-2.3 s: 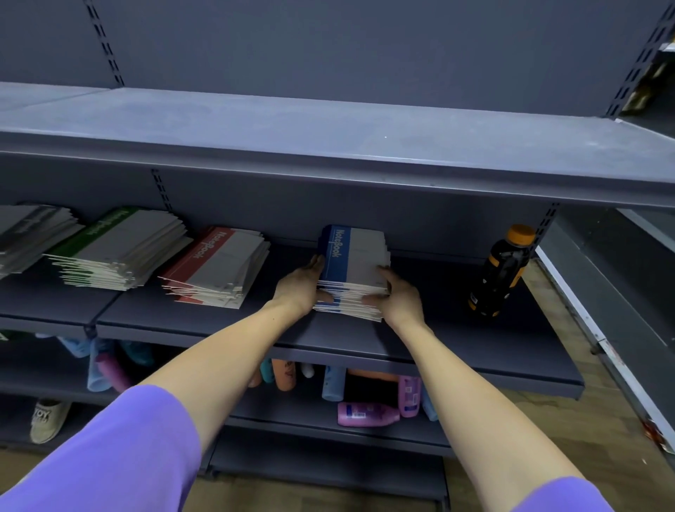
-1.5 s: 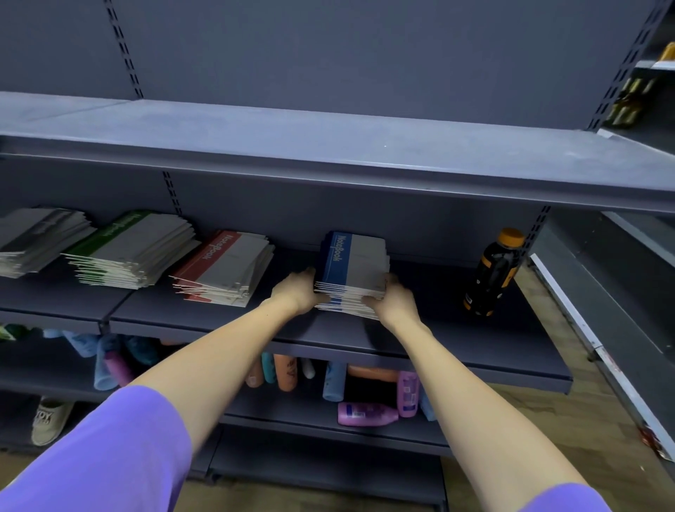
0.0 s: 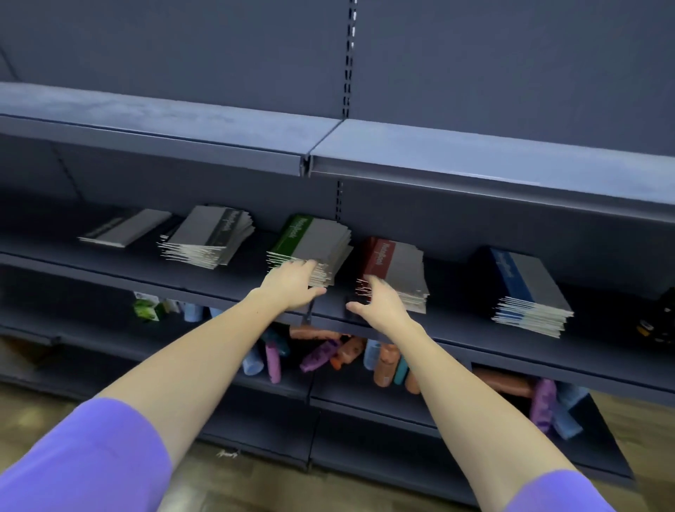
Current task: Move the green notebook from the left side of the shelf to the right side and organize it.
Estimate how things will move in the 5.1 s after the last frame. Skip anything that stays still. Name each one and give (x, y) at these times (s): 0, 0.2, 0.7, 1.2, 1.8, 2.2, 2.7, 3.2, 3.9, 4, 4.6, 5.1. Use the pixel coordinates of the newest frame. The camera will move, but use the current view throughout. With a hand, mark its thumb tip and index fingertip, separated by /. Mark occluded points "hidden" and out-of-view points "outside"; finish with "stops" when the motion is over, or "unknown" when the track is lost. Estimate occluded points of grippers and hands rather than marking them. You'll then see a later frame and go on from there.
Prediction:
left hand: (325, 287)/(315, 261) (297, 285)/(289, 258) (250, 271)/(253, 246) (264, 271)/(267, 252) (273, 274)/(274, 256) (274, 283)/(277, 265) (274, 281)/(279, 265) (271, 286)/(276, 267) (276, 284)/(271, 259) (276, 282)/(272, 260) (279, 281)/(278, 232) (290, 270)/(280, 223)
right hand: (349, 302)/(368, 273) (318, 297)/(337, 271) (273, 286)/(304, 269) (295, 282)/(324, 267) (297, 281)/(318, 263) (298, 285)/(315, 270) (302, 284)/(313, 271) (304, 289)/(316, 274) (311, 282)/(324, 266) (312, 281)/(324, 265) (304, 286)/(335, 254) (301, 259)/(323, 244)

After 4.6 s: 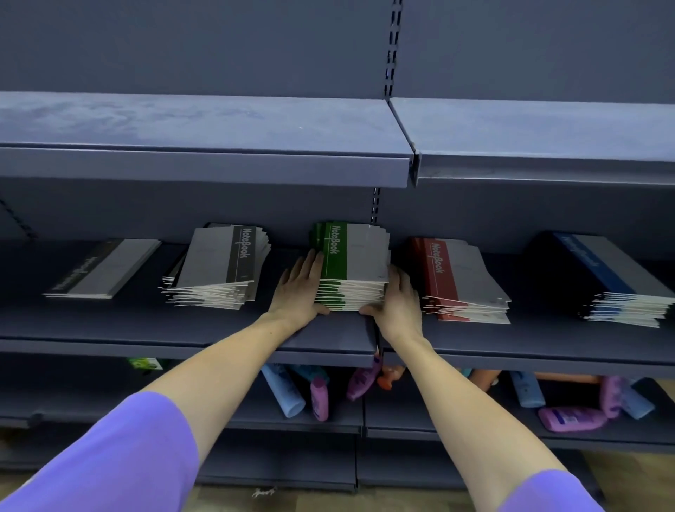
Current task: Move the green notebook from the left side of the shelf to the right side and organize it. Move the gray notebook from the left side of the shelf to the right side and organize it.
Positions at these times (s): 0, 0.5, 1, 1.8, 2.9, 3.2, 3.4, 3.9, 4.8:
left hand: (328, 312)/(317, 252) (349, 300)/(317, 240) (347, 289)/(323, 249) (342, 284)/(326, 249) (247, 286)/(243, 251) (187, 299)/(181, 255) (184, 299)/(187, 269) (177, 288)/(182, 269) (189, 296)/(188, 259)
right hand: (361, 313)/(391, 268) (360, 284)/(378, 259) (362, 286)/(379, 261) (360, 274)/(376, 266) (269, 284)/(286, 256) (221, 297)/(241, 267) (219, 297)/(238, 273) (223, 291)/(232, 279) (221, 298)/(236, 271)

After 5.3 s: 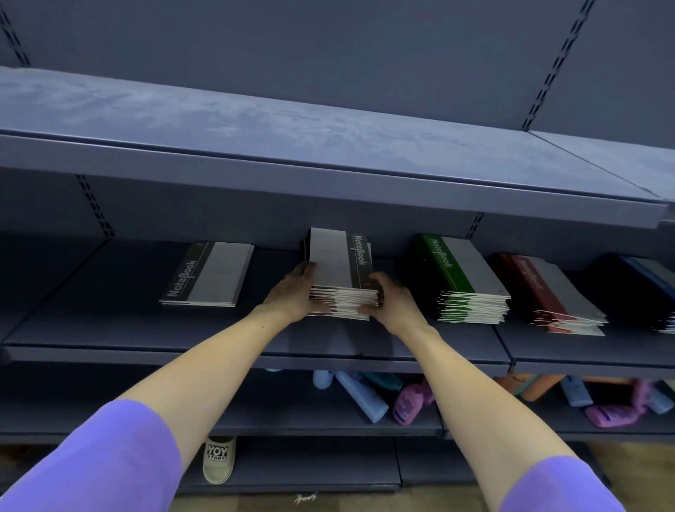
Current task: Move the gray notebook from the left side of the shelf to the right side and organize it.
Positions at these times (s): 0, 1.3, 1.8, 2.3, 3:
left hand: (328, 310)/(317, 266) (328, 319)/(309, 263) (316, 318)/(310, 263) (316, 310)/(313, 268) (242, 302)/(230, 267)
right hand: (361, 309)/(368, 279) (361, 312)/(368, 280) (356, 317)/(372, 273) (354, 318)/(370, 274) (271, 302)/(287, 262)

